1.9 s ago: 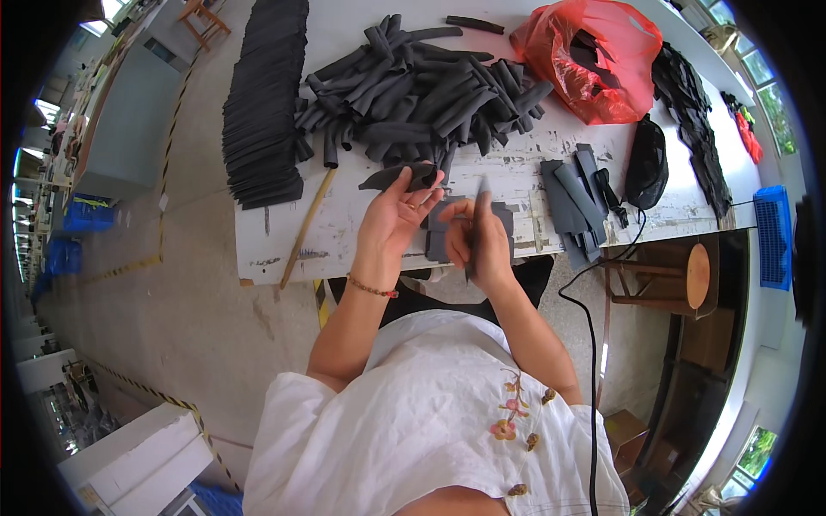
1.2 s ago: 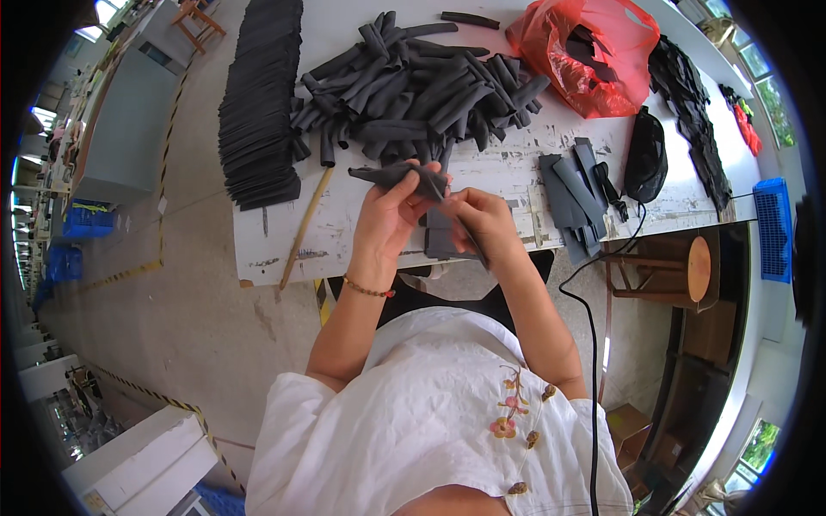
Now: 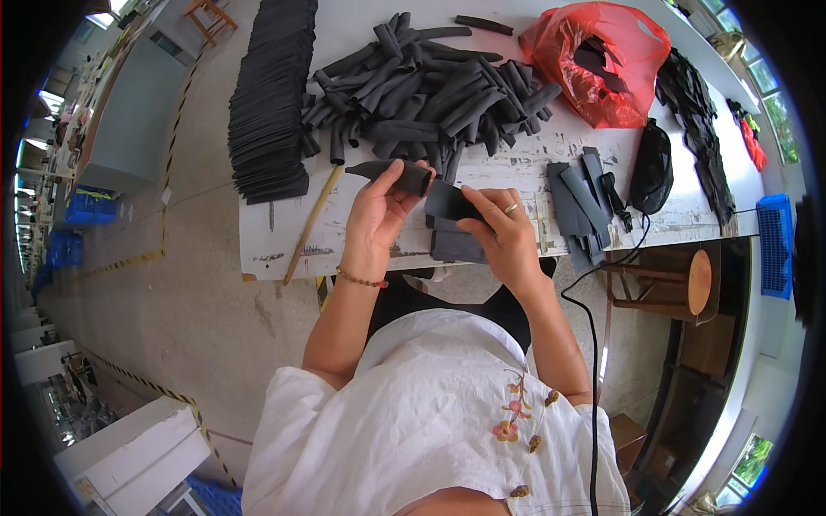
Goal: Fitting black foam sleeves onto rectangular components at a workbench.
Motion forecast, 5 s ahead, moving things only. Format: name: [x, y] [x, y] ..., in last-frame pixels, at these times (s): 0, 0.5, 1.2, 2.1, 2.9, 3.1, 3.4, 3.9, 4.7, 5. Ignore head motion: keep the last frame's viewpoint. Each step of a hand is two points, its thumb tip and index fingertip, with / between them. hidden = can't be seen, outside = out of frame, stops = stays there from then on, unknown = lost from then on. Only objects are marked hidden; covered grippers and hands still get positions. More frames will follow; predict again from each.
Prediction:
black foam sleeve: [391, 174] [397, 179] [400, 172] [392, 183] [418, 182] [421, 180] [423, 178] [415, 180] [424, 183] [422, 183]
flat dark rectangular strip: [456, 203] [450, 193] [450, 190] [446, 220] hidden hidden hidden hidden hidden hidden
left hand: [397, 162]/[409, 164] [405, 166]/[414, 167] [409, 163]/[418, 161] [435, 178]/[444, 179] [407, 153]/[425, 148] [403, 143]/[422, 145] [405, 137]/[418, 145] [412, 148]/[426, 156] [407, 144]/[418, 154] [405, 147]/[418, 150]
right hand: [464, 224]/[465, 196] [474, 209]/[464, 189] [481, 214]/[466, 186] [450, 228]/[451, 208] [480, 231]/[486, 221] [483, 233]/[488, 224] [486, 232]/[489, 225] [477, 223]/[478, 218] stops

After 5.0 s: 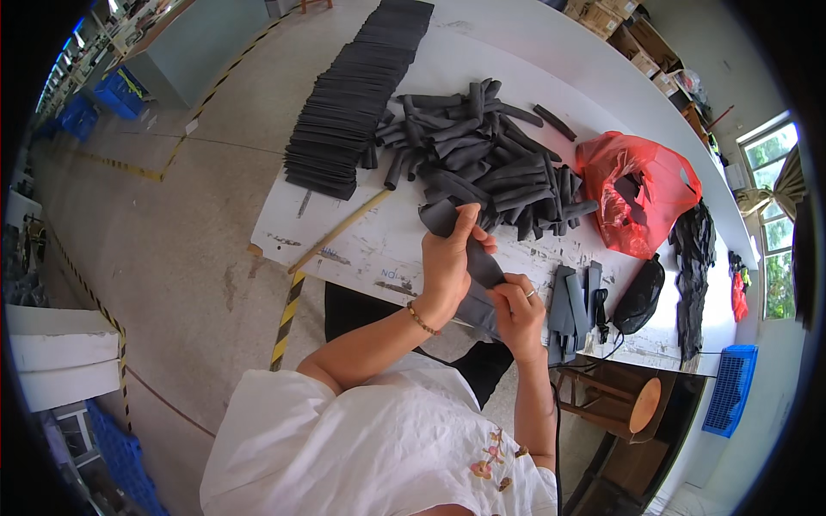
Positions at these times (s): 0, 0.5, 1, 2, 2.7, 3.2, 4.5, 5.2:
black foam sleeve: [466, 241] [458, 239] [467, 246] [465, 254] [463, 252] [453, 247] [492, 232] [513, 243]
left hand: [470, 206]/[476, 213] [457, 203]/[469, 207] [462, 207]/[481, 213] [458, 199]/[464, 212] [450, 203]/[464, 207] [432, 198]/[449, 200] [492, 247]/[494, 243] [491, 278]/[492, 289]
right hand: [492, 293]/[499, 291] [487, 288]/[494, 287] [494, 294]/[500, 293] [488, 305]/[493, 306] [488, 298]/[495, 299] [481, 293]/[490, 288] [507, 278]/[506, 264] [514, 280]/[504, 276]

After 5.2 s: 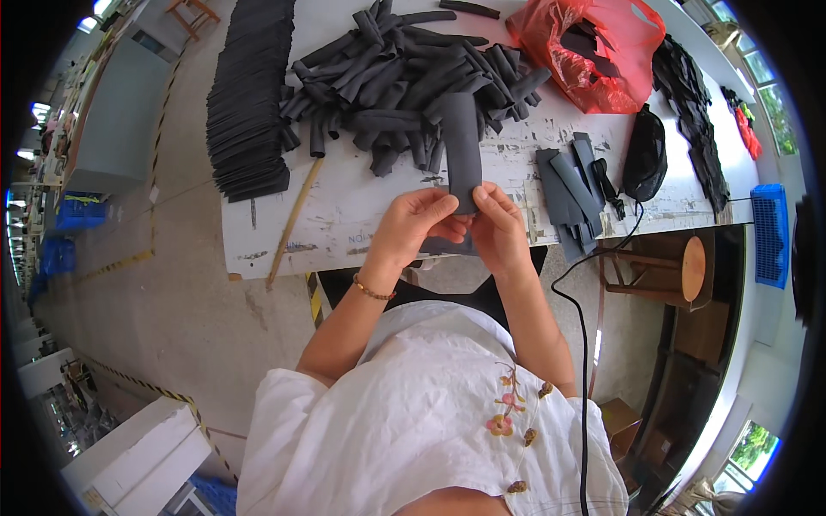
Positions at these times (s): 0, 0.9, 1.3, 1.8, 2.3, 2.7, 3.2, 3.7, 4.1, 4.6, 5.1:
black foam sleeve: [461, 152] [456, 182] [447, 195] [440, 203] [436, 203] [438, 202] [436, 197] [449, 181] [438, 187] [422, 222] [424, 230]
left hand: [452, 201]/[460, 210] [448, 203]/[449, 203] [439, 191]/[440, 197] [423, 182]/[427, 190] [416, 171]/[420, 178] [415, 169]/[420, 175] [413, 169]/[419, 176] [432, 203]/[439, 209] [430, 225]/[439, 216] [421, 187]/[430, 180] [424, 190]/[425, 192]
right hand: [480, 191]/[468, 191] [466, 204]/[458, 200] [461, 211]/[454, 203] [455, 216]/[448, 210] [452, 216]/[445, 210] [453, 215]/[445, 211] [451, 211]/[444, 205] [456, 199]/[452, 193] [453, 202]/[451, 197] [431, 209]/[428, 206] [429, 212]/[426, 207]

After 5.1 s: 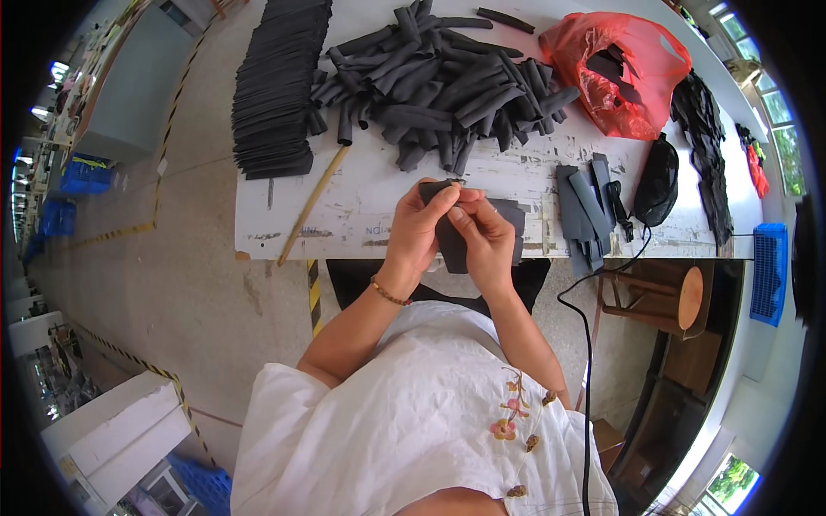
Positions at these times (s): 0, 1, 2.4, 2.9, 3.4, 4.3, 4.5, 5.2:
black foam sleeve: [448, 228] [419, 208] [479, 242] stops
black foam sleeve: [416, 116] [416, 116] [416, 116] [407, 116] [401, 143] [424, 160] [427, 165] [411, 167]
flat dark rectangular strip: hidden hidden [590, 205] [582, 192] [578, 194] [468, 194] [472, 192] [463, 212]
left hand: [453, 189]/[453, 191] [393, 156]/[397, 154] [437, 197]/[424, 189] [405, 122]/[404, 133] [396, 147]/[400, 145] [425, 154]/[432, 149] [434, 164]/[438, 153] [451, 169]/[465, 170]
right hand: [454, 212]/[451, 207] [458, 227]/[458, 235] [531, 242]/[542, 239] [578, 199]/[585, 198] [578, 205]/[579, 202] [471, 212]/[477, 188] [477, 208]/[481, 185] [462, 221]/[471, 205]

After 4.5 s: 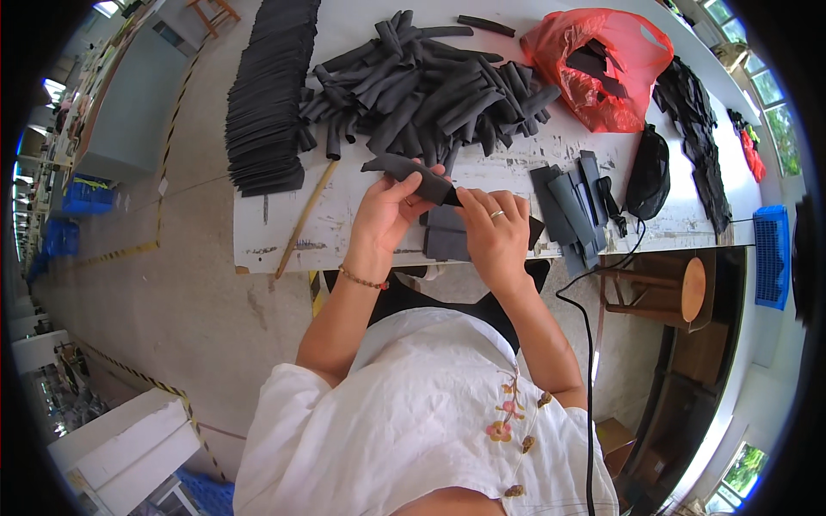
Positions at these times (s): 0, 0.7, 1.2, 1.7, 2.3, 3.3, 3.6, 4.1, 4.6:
black foam sleeve: [410, 174] [391, 177] [401, 189] [401, 186] [397, 187] [431, 194] [430, 185] [440, 184] [470, 216]
flat dark rectangular strip: [453, 197] [445, 217] hidden hidden hidden hidden hidden hidden hidden
left hand: [417, 173]/[421, 162] [432, 176]/[446, 176] [421, 169]/[437, 165] [416, 168]/[439, 164] [416, 170]/[438, 165] [383, 167]/[394, 158] [384, 156]/[394, 152] [387, 154]/[396, 146] [437, 208]/[435, 182]
right hand: [461, 212]/[463, 190] [448, 227]/[454, 210] [462, 233]/[470, 221] [461, 225]/[467, 219] [456, 222]/[461, 214] [472, 216]/[475, 201] [464, 216]/[475, 194] [482, 209]/[482, 195] [514, 241]/[510, 227]

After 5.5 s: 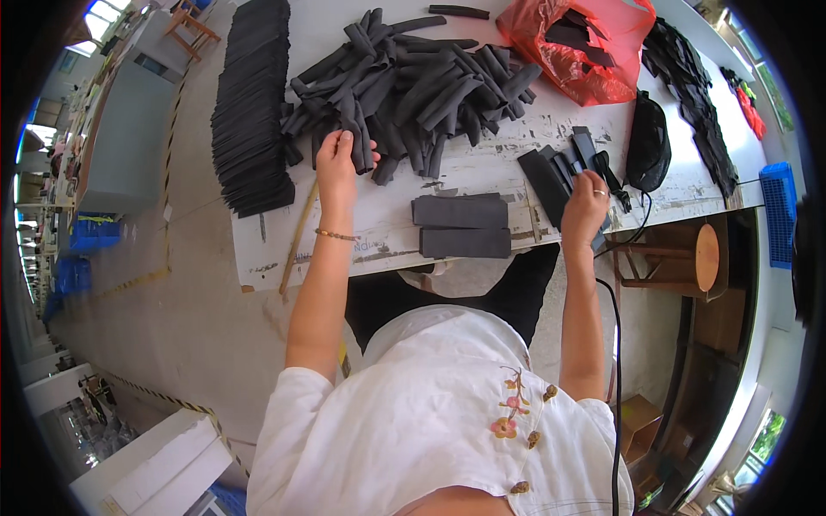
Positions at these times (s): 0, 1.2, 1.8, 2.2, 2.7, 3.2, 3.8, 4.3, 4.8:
black foam sleeve: [360, 142] [386, 158] [394, 160] [364, 177] [377, 186] [380, 184] [389, 186] [392, 188] [420, 176]
flat dark rectangular strip: [569, 173] [439, 179] [439, 180] [422, 207] hidden hidden hidden hidden hidden
left hand: [349, 130]/[357, 132] [392, 159]/[396, 152] [393, 159]/[401, 152] [403, 167]/[409, 159] [409, 173]/[428, 172] [420, 178]/[441, 176] [392, 168]/[414, 162] [399, 171]/[420, 166] [414, 192]/[412, 182]
right hand: [579, 181]/[580, 176] [450, 193]/[446, 172] [466, 193]/[452, 174] [423, 220]/[428, 189] [441, 225]/[440, 208] [447, 217]/[446, 211] [455, 219]/[456, 212] [452, 220]/[452, 215] [461, 203]/[452, 188]

